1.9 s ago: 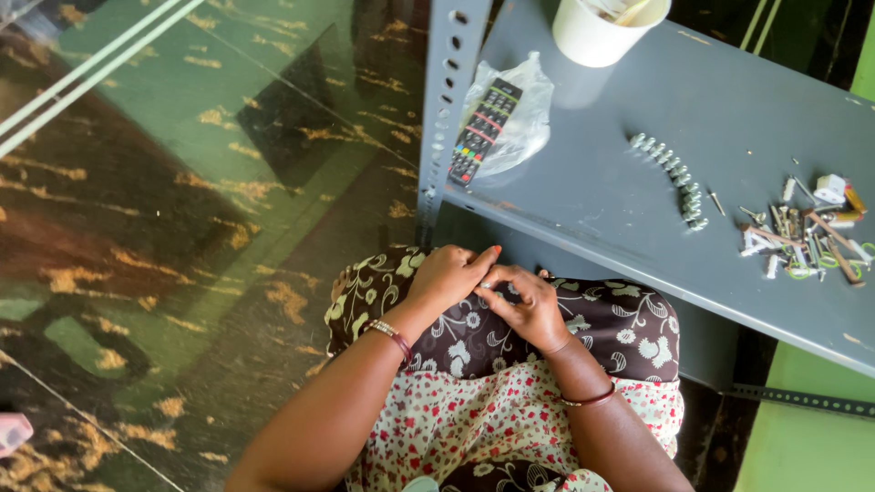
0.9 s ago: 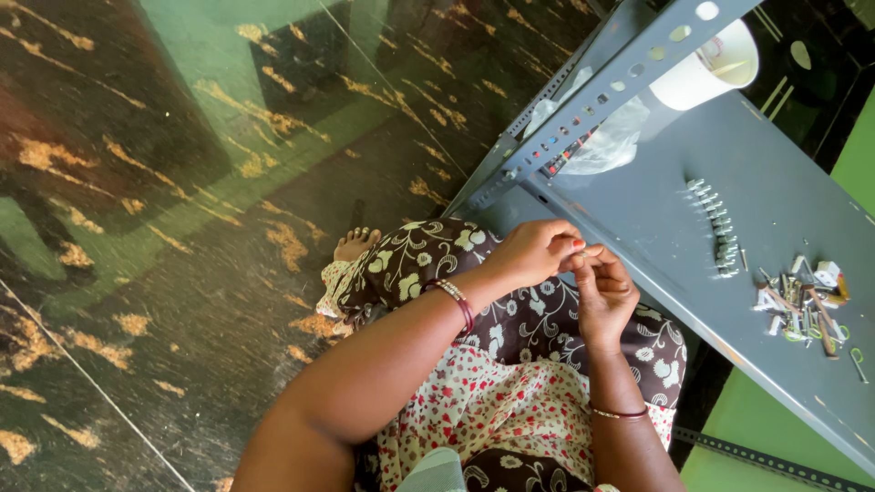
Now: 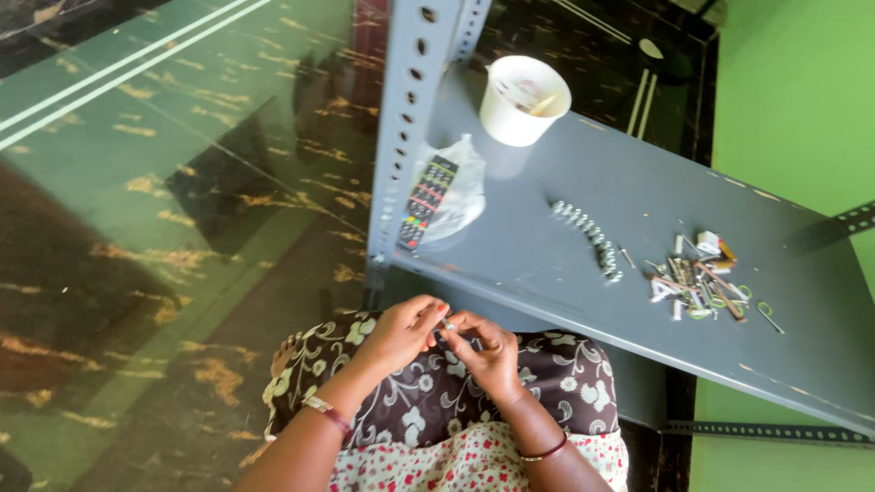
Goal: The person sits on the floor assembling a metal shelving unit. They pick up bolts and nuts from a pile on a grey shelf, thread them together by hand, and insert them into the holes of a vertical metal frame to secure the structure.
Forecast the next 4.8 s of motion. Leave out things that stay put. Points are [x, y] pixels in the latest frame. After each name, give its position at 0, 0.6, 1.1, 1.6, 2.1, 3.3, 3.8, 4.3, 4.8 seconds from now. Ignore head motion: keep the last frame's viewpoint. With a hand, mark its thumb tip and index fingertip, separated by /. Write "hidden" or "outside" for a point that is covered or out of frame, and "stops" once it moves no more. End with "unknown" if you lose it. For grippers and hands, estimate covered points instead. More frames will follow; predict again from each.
short silver bolt: [440, 325] [446, 330] [423, 291] hidden hidden hidden [384, 252] [394, 240] [402, 230]
small silver hex nut: [444, 325] [452, 332] [455, 327] [409, 287] [397, 264] [380, 253] [390, 255] [460, 216] [431, 205]
left hand: [443, 307]/[445, 317] [444, 312]/[435, 333] [422, 280]/[428, 302] [359, 259]/[364, 251] [340, 250]/[348, 248] [366, 251]/[368, 251] [378, 253]/[380, 246] [391, 240]/[390, 231] [401, 240]/[382, 208]
right hand: [446, 334]/[453, 323] [448, 339]/[453, 327] [454, 336]/[459, 324] [409, 300]/[415, 287] [399, 271]/[403, 262] [387, 255]/[401, 264] [393, 261]/[388, 245] [462, 226]/[457, 210] [434, 213]/[431, 193]

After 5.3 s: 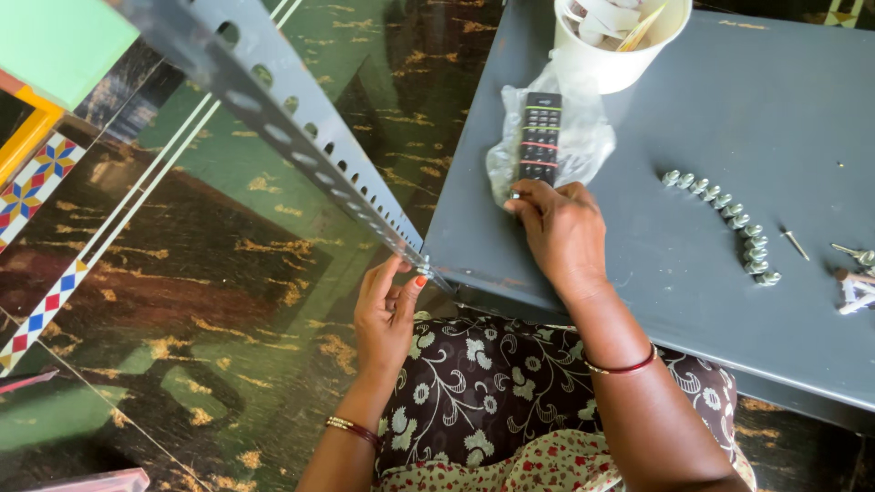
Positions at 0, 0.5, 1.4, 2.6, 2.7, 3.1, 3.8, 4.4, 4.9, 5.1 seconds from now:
short silver bolt: [424, 268] [416, 269] [401, 279] [392, 290] [390, 289] [394, 288] [400, 285] stops
small silver hex nut: [514, 197] [423, 258] hidden hidden hidden hidden hidden hidden hidden hidden
black remote control: [539, 150] [511, 166] stops
clear plastic bag: [558, 137] [526, 149] stops
left hand: [422, 281]/[403, 247] [414, 277]/[397, 248] [391, 288]/[383, 269] [380, 295]/[368, 272] [379, 294]/[367, 273] [389, 295]/[380, 283] [398, 296]/[389, 287] [406, 298]/[397, 291] stops
right hand: [507, 205]/[518, 189] [429, 265]/[421, 246] [425, 271]/[405, 255] [397, 275]/[397, 270] [397, 275]/[398, 271] [398, 276]/[395, 269] [400, 276]/[406, 269] [409, 279]/[402, 265] stops

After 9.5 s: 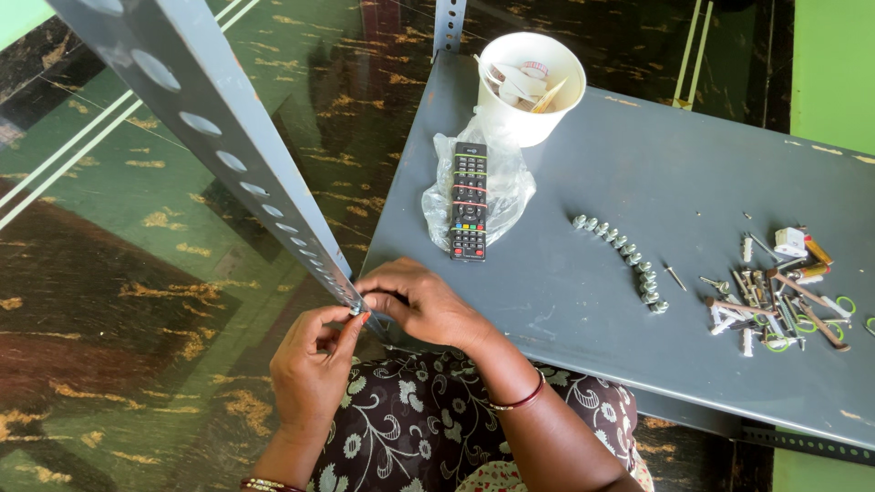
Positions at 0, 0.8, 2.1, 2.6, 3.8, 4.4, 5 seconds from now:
left hand: [361, 318]/[345, 311] [359, 316]/[344, 310] [367, 316]/[347, 311] [368, 315]/[348, 310] [367, 315]/[349, 311] [366, 314]/[341, 280] [366, 315]/[348, 297]
right hand: [364, 303]/[356, 288] [362, 299]/[358, 285] [366, 299]/[365, 287] [366, 302]/[365, 288] [369, 303]/[368, 293] [374, 297]/[374, 292] [380, 289]/[372, 285]

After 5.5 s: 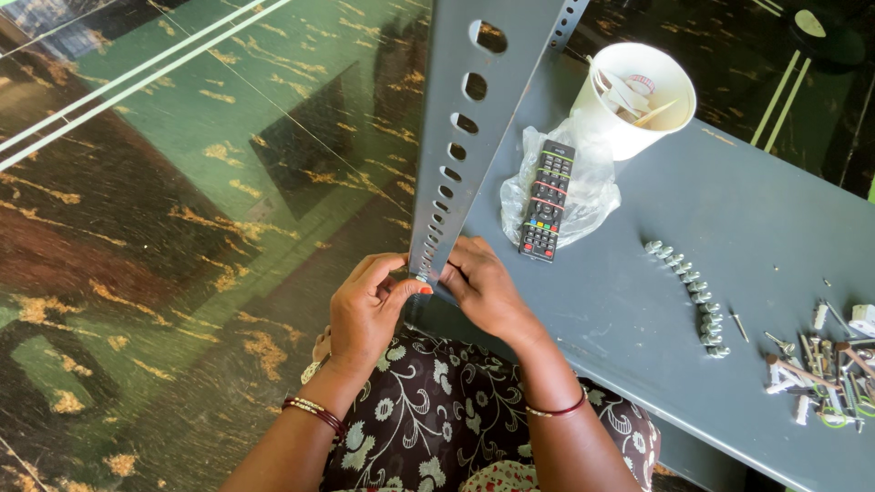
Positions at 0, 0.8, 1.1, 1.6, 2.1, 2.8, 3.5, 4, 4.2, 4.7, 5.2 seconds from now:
short silver bolt: [421, 279] [406, 278] [406, 280] [406, 284] [409, 285] [407, 286] [407, 286] [404, 285] [403, 283] [402, 280] [395, 275]
left hand: [423, 283]/[409, 263] [417, 285]/[400, 261] [418, 286]/[400, 263] [418, 288]/[402, 265] [421, 289]/[403, 267] [417, 291]/[401, 268] [417, 289]/[398, 266] [413, 291]/[398, 280] [413, 289]/[399, 277] [411, 288]/[400, 277] [402, 272]/[387, 257]
right hand: [436, 270]/[429, 263] [428, 267]/[430, 265] [431, 274]/[426, 269] [430, 270]/[426, 270] [428, 274]/[429, 271] [424, 284]/[418, 271] [423, 281]/[425, 276] [420, 281]/[419, 273] [418, 279]/[419, 273] [419, 274]/[421, 271] [447, 259]/[436, 246]

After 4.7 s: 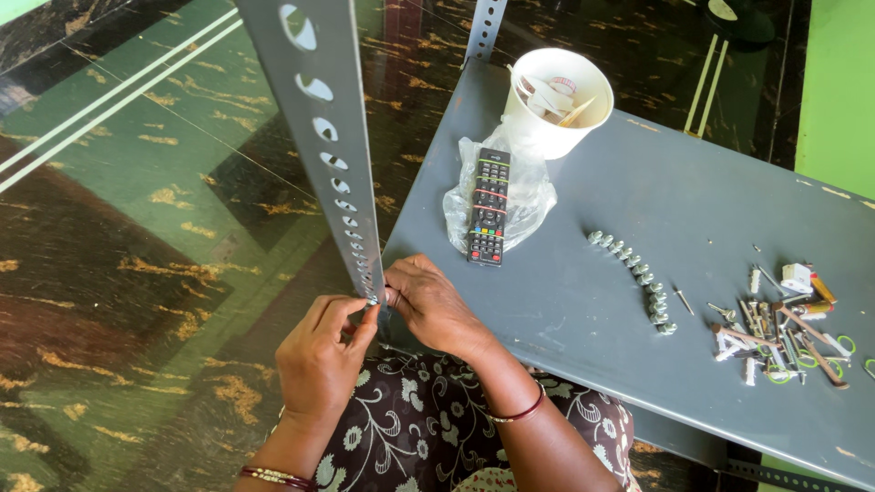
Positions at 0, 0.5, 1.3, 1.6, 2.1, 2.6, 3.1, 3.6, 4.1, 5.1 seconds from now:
silver bolt with nut: [666, 329] [666, 329] [666, 329] [674, 347] [685, 370] [719, 381] [491, 310] [443, 276] [448, 285] [400, 399]
left hand: [373, 309]/[360, 300] [361, 295]/[344, 282] [348, 303]/[343, 281] [351, 299]/[349, 272] [361, 314]/[364, 287] [341, 331]/[362, 293] [332, 325]/[338, 292] [330, 307]/[337, 298] [333, 298]/[340, 288] [392, 370]/[401, 353]
right hand: [381, 294]/[383, 290] [408, 276]/[395, 264] [493, 306]/[483, 298] [651, 338]/[653, 321] [658, 344]/[674, 338] [670, 347]/[685, 341] [452, 305]/[450, 289] [414, 318]/[414, 296] [422, 322]/[420, 300] [420, 352]/[415, 346]

